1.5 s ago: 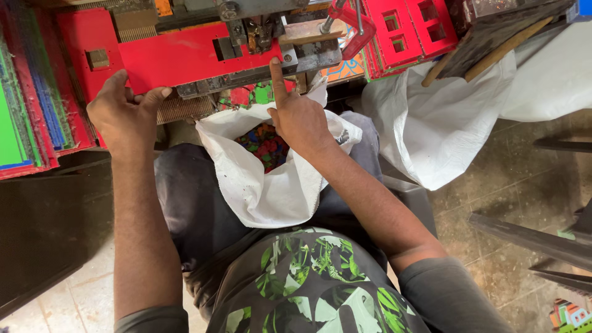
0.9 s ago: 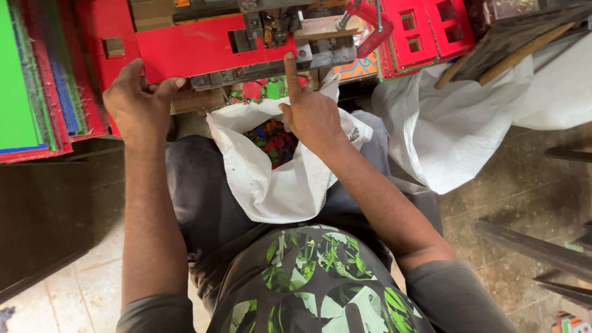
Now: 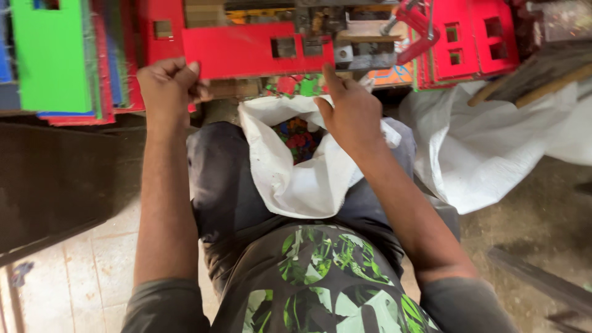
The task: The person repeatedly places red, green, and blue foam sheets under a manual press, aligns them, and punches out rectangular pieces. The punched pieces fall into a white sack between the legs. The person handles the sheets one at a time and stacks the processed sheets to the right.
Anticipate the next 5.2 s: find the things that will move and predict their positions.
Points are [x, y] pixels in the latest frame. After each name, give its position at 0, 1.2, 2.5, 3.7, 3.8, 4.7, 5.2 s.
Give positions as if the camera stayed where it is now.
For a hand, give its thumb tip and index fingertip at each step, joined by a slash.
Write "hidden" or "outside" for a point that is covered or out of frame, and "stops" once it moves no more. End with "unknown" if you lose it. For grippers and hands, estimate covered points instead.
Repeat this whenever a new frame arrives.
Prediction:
red foam sheet: [257, 51] [486, 22] stops
red foam sheet: [163, 32] [164, 50] [237, 44] [263, 42] stops
left hand: [196, 62]/[201, 63] [191, 98]/[146, 81] [193, 79]/[190, 35] [235, 74]/[196, 48] [234, 73]/[196, 45] stops
right hand: [315, 101]/[326, 62] [425, 63]/[458, 54] [300, 102]/[301, 59] [324, 101]/[339, 55] stops

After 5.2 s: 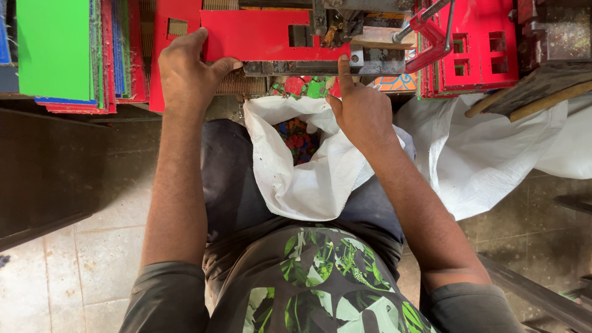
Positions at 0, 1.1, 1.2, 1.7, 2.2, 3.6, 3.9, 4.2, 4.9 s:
red foam sheet: [274, 35] [260, 73] [285, 96] [441, 112] [503, 39] [493, 29] stops
red foam sheet: [175, 24] [175, 24] [175, 24] [164, 34] [175, 43] [243, 36] [261, 37] [281, 39] [290, 51]
left hand: [239, 65]/[198, 30] [187, 74]/[190, 65] [186, 95]/[188, 84] [190, 80]/[148, 66] [181, 93]/[136, 68] [221, 69]/[170, 50] [241, 65]/[191, 39] [260, 65]/[213, 41] [269, 75]/[227, 46]
right hand: [328, 101]/[347, 54] [331, 126]/[343, 85] [329, 138]/[354, 81] [427, 175]/[464, 140] [472, 67]/[500, 70] [307, 107]/[313, 56] [316, 107]/[329, 56] [334, 117]/[353, 61] [317, 149]/[311, 139]

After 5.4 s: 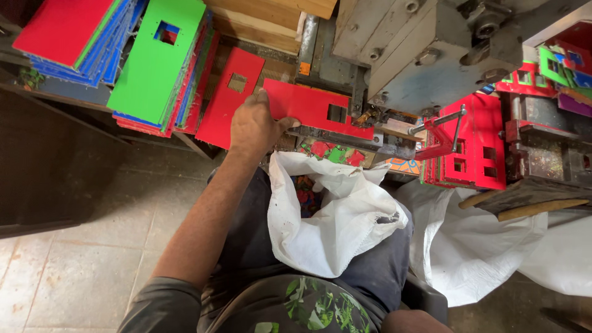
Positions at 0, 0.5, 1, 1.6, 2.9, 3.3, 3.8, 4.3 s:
red foam sheet: [316, 109] [315, 102] [307, 88] [314, 97] [487, 151] [492, 128] [501, 139] [501, 139]
red foam sheet: [231, 96] [231, 96] [231, 96] [231, 96] [237, 80] [230, 93] [306, 114] [301, 100]
left hand: [295, 126]/[263, 101] [294, 123]/[258, 87] [285, 111]/[254, 92] [291, 116]/[258, 95] [237, 121]/[210, 101] [218, 131]/[189, 109] [262, 135]/[266, 98] [262, 117]/[243, 69]
right hand: [368, 187]/[363, 178] [347, 276]/[344, 267] [350, 292]/[346, 284] [369, 136]/[381, 123] [462, 192]/[486, 190] [479, 158]/[501, 151] [335, 157]/[342, 134] [330, 152]/[343, 123]

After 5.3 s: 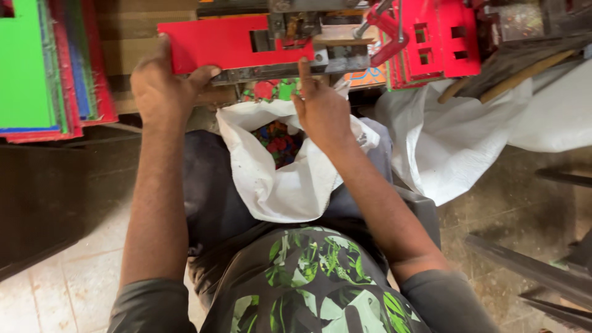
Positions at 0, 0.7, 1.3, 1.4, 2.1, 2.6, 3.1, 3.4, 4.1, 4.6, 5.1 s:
red foam sheet: [235, 43] [232, 46] [232, 45] [231, 45] [233, 44] [228, 80] [345, 100] [428, 55] [451, 16] [442, 19] [442, 19]
green foam sheet: [22, 63] [22, 63] [22, 63] [22, 63] [22, 63] [22, 63] [22, 63] [25, 98] [42, 73] [189, 80] [178, 34]
left hand: [219, 76]/[166, 41] [214, 79]/[164, 44] [217, 75]/[157, 40] [216, 75]/[157, 40] [182, 54]/[147, 32] [167, 82]/[170, 70] [57, 103]/outside [46, 117]/[34, 142] [45, 166]/[9, 162] [155, 123]/[107, 114] [145, 87]/[110, 47]
right hand: [295, 99]/[306, 59] [291, 101]/[306, 58] [290, 101]/[306, 57] [291, 101]/[306, 57] [291, 97]/[303, 57] [289, 123]/[297, 88] [368, 169]/[390, 120] [412, 107]/[435, 101] [438, 37]/[455, 28] [268, 102]/[266, 71] [264, 96]/[268, 62]

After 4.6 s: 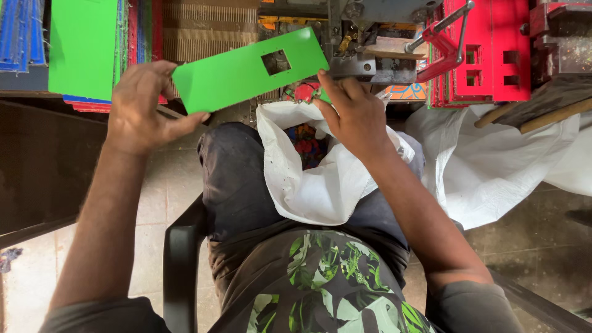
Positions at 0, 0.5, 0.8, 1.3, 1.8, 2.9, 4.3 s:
green foam sheet: [250, 71] [248, 28] [241, 66] [262, 46] [289, 49] [303, 42] [227, 73]
left hand: [206, 107]/[167, 92] [203, 72]/[182, 31] [189, 102]/[167, 65] [220, 62]/[197, 35] [246, 52]/[218, 30] [247, 39]/[248, 48] [183, 80]/[185, 78]
right hand: [315, 103]/[320, 73] [310, 97]/[321, 65] [306, 98]/[317, 59] [309, 97]/[326, 55] [333, 111]/[350, 69] [335, 94]/[374, 63] [345, 109]/[352, 105]

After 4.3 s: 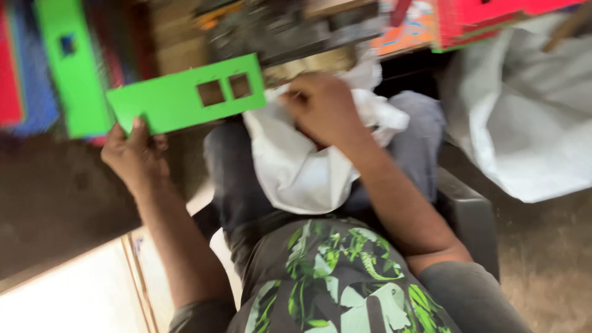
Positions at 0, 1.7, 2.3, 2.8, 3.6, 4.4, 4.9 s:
green foam sheet: [187, 95] [207, 103] [450, 111] outside outside stops
green foam sheet: [72, 60] [72, 60] [106, 84] [119, 91] [141, 103] [218, 58] [221, 46]
left hand: [138, 119]/[142, 116] [145, 72]/[144, 95] [145, 95]/[120, 89] [126, 133]/[127, 131] [132, 162]/[102, 165] [176, 99]/[149, 76] [179, 86]/[162, 74]
right hand: [278, 102]/[288, 93] [252, 159]/[259, 122] [460, 179]/[491, 145] [464, 4]/outside outside [274, 82]/[262, 54] [280, 81]/[268, 46]

